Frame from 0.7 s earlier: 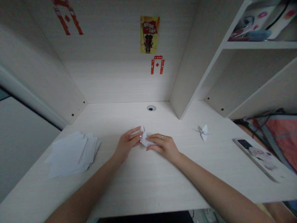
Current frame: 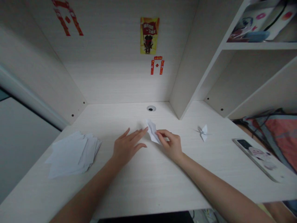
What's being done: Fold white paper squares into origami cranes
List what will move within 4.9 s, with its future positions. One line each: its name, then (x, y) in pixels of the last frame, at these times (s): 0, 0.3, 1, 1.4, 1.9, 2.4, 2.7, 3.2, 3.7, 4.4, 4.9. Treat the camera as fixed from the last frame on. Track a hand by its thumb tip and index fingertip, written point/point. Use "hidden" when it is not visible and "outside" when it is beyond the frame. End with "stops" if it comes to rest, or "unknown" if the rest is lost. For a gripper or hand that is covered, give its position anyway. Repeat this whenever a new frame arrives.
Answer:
white origami paper square: (153, 132) (149, 135) (150, 131) (148, 131) (146, 127) (149, 127) (149, 129) (146, 131) (147, 131) (143, 129) (147, 131)
left hand: (147, 146)/(146, 130) (144, 143)/(147, 133) (137, 134)/(139, 132) (134, 133)/(137, 130) (133, 131)/(135, 131) (139, 133)/(138, 131) (145, 138)/(145, 133) (146, 138)/(146, 139) (147, 139)/(147, 140) (142, 136)/(143, 136) (143, 137)/(140, 128)
right hand: (159, 136)/(155, 133) (156, 138)/(153, 136) (161, 131)/(162, 136) (158, 136)/(159, 123) (157, 134)/(157, 132) (160, 129)/(161, 128) (159, 131)/(161, 127) (153, 135)/(152, 133) (151, 136)/(152, 140) (167, 124)/(165, 125) (153, 136)/(153, 136)

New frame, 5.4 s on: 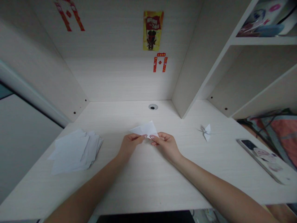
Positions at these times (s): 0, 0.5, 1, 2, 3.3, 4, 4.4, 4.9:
white origami paper square: (147, 130) (148, 127) (154, 123) (150, 136) (154, 130) (152, 132) stops
left hand: (147, 136)/(146, 141) (136, 130)/(137, 129) (132, 126)/(133, 124) (141, 133)/(141, 137) (138, 134)/(143, 133) (147, 143)/(149, 138) (145, 141)/(149, 139) (140, 136)/(142, 135)
right hand: (152, 137)/(152, 139) (154, 135)/(154, 137) (160, 130)/(160, 132) (158, 132)/(153, 134) (166, 125)/(163, 128) (164, 126)/(161, 129) (164, 125)/(162, 129) (163, 134)/(161, 119)

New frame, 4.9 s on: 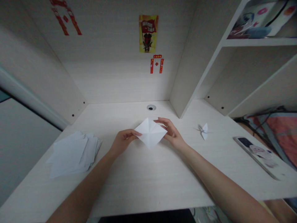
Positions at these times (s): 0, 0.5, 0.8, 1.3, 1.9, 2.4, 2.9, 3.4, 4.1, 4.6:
white origami paper square: (150, 133) (150, 136) (149, 132) (148, 129) (147, 131) (146, 132) (143, 130) (148, 126) (148, 125) (147, 131)
left hand: (139, 136)/(141, 135) (139, 138)/(140, 138) (143, 143)/(144, 130) (143, 137)/(141, 137) (147, 139)/(144, 133) (147, 139)/(144, 132) (144, 138)/(142, 131) (138, 132)/(134, 126) (140, 133)/(140, 134) (130, 126)/(136, 124)
right hand: (160, 134)/(159, 120) (158, 140)/(155, 133) (157, 135)/(156, 133) (154, 133)/(155, 133) (154, 134)/(159, 128) (150, 138)/(155, 129) (154, 133)/(157, 127) (159, 128)/(163, 126) (157, 131)/(159, 128) (158, 132)/(158, 131)

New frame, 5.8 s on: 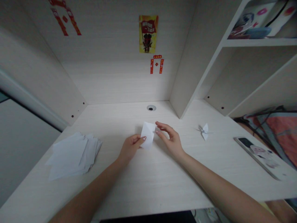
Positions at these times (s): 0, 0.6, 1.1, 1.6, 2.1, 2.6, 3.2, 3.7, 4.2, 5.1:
left hand: (146, 138)/(147, 141) (146, 138)/(147, 136) (142, 134)/(143, 131) (140, 134)/(142, 131) (138, 132)/(136, 126) (140, 134)/(140, 127) (141, 134)/(140, 128) (146, 138)/(142, 129) (148, 141)/(147, 134) (140, 133)/(143, 132)
right hand: (158, 132)/(157, 123) (152, 141)/(150, 127) (154, 135)/(157, 122) (151, 142)/(152, 128) (152, 139)/(152, 130) (152, 140)/(153, 128) (152, 141)/(151, 128) (153, 136)/(150, 131) (153, 138)/(153, 131) (151, 143)/(150, 131)

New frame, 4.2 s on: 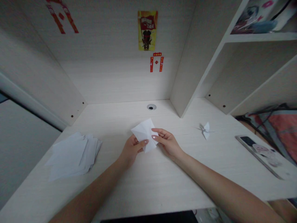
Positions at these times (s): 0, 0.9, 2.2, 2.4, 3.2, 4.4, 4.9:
white origami paper square: (146, 135) (145, 131) (145, 140) (145, 140) (143, 140) (144, 142) (150, 137)
left hand: (149, 140)/(147, 134) (140, 133)/(143, 131) (144, 137)/(147, 139) (145, 137)/(148, 138) (141, 132)/(145, 137) (146, 138)/(150, 139) (149, 143)/(147, 134)
right hand: (154, 138)/(153, 130) (152, 143)/(150, 130) (150, 147)/(148, 141) (149, 146)/(148, 141) (150, 148)/(147, 139) (149, 146)/(150, 142) (152, 143)/(155, 131)

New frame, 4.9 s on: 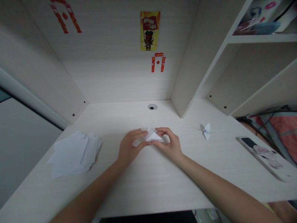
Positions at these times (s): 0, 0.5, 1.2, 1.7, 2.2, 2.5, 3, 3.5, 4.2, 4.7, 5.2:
white origami paper square: (150, 136) (155, 141) (151, 140) (144, 133) (149, 135) (150, 135) (149, 137) (153, 139) (151, 139) (148, 136) (149, 136)
left hand: (150, 142)/(148, 134) (149, 144)/(151, 141) (147, 138)/(148, 138) (138, 132)/(141, 130) (145, 138)/(147, 136) (147, 139)/(148, 137) (151, 145)/(151, 141) (157, 157)/(154, 138) (147, 145)/(148, 137) (148, 142)/(148, 139) (153, 144)/(151, 140)
right hand: (152, 143)/(156, 131) (151, 149)/(152, 135) (153, 139)/(154, 130) (146, 157)/(146, 135) (151, 142)/(153, 133) (153, 138)/(158, 128) (154, 136)/(155, 128) (156, 134)/(157, 126) (155, 137)/(159, 126) (152, 143)/(152, 130) (152, 142)/(151, 133)

